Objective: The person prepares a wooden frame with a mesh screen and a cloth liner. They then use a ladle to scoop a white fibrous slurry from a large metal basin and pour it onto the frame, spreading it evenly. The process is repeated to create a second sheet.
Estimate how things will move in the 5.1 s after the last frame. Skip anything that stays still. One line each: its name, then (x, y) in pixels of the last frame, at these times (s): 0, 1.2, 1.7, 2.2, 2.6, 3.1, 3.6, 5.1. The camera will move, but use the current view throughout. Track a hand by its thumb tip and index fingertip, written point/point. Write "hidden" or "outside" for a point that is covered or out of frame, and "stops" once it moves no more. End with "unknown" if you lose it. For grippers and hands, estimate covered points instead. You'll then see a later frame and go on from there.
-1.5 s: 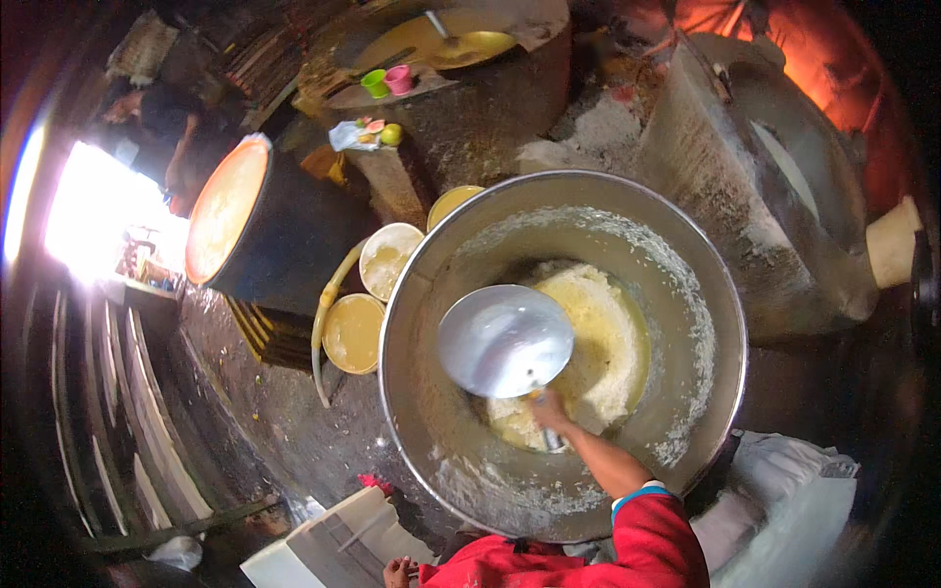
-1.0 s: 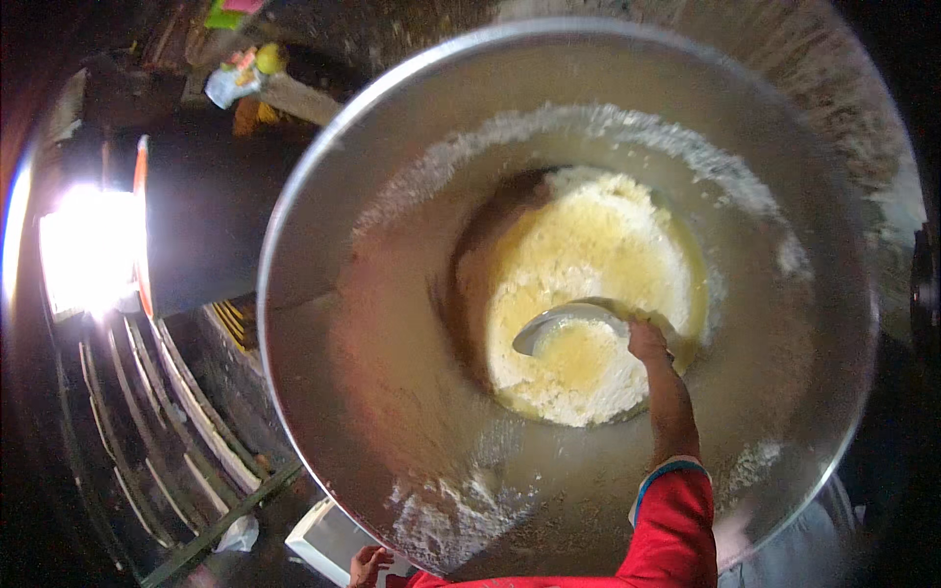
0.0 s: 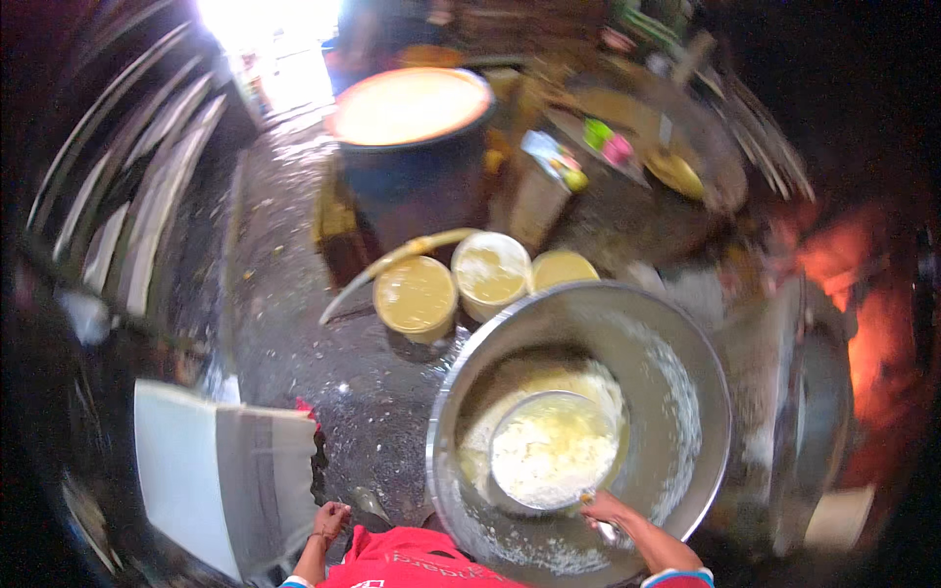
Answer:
wide metal ladle with short handle: (554, 451) (178, 472) (157, 520) (470, 394) (564, 386) (496, 455) (527, 467) (164, 483)
left hand: (346, 509)/(344, 511) (262, 558)/(266, 558) (264, 570)/(262, 572) (308, 537)/(303, 533) (332, 492)/(327, 483) (347, 500)/(337, 496) (340, 514)/(336, 509) (265, 490)/(270, 486)
right hand: (579, 510)/(582, 511) (217, 507)/(218, 507) (203, 549)/(206, 548) (458, 464)/(460, 463) (583, 432)/(591, 425) (516, 496)/(520, 499) (551, 513)/(552, 513) (200, 514)/(199, 510)

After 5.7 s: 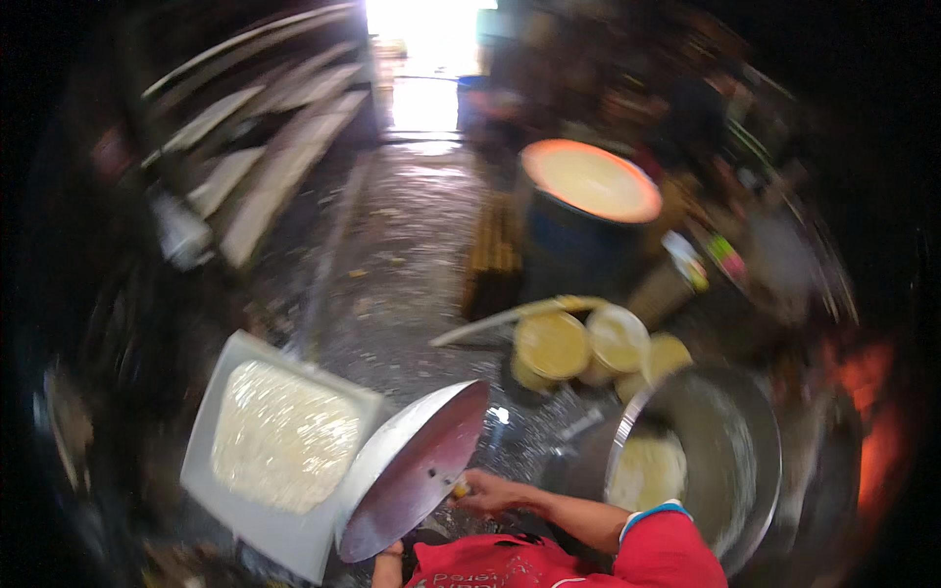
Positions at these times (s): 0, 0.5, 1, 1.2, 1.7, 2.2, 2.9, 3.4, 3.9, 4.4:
wide metal ladle with short handle: (413, 472) (675, 442) (587, 496) (572, 506) (617, 508) (637, 433) (281, 456) (229, 535) (551, 443) (665, 450)
left hand: (381, 519)/(380, 514) (497, 508)/(485, 499) (504, 512)/(488, 510) (493, 511)/(488, 512) (513, 517)/(501, 512) (466, 526)/(455, 523) (360, 503)/(364, 493) (365, 515)/(368, 507) (392, 527)/(388, 521) (515, 493)/(503, 485)
right hand: (452, 507)/(454, 505) (672, 486)/(677, 482) (600, 529)/(598, 527) (587, 544)/(587, 542) (627, 552)/(629, 555) (682, 491)/(684, 490) (334, 502)/(339, 506) (290, 570)/(298, 564) (559, 491)/(563, 492) (670, 489)/(676, 486)

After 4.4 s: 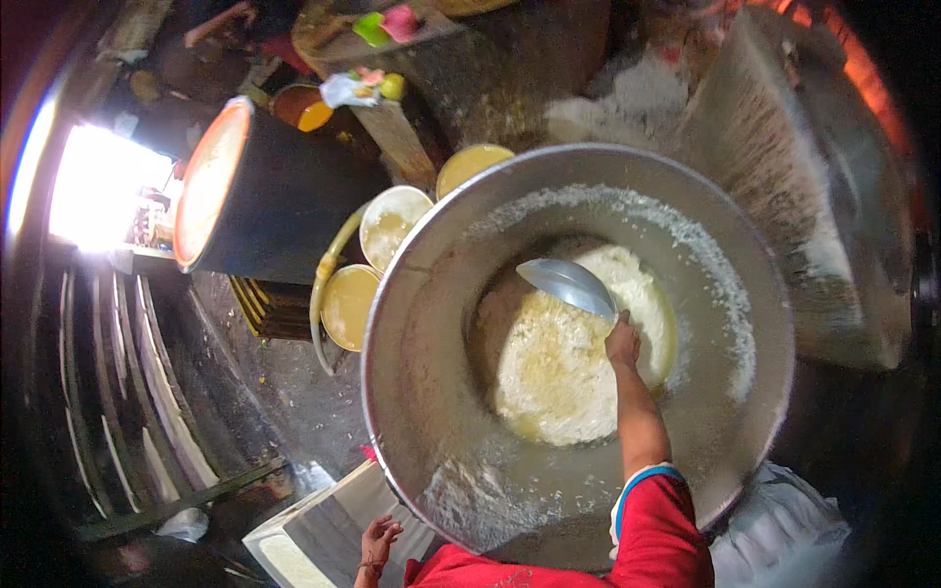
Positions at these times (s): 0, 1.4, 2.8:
wide metal ladle with short handle: (569, 290) (511, 413) outside
left hand: (397, 528)/(393, 520) (431, 553)/(431, 548) outside
right hand: (617, 331)/(624, 317) (614, 469)/(623, 474) outside

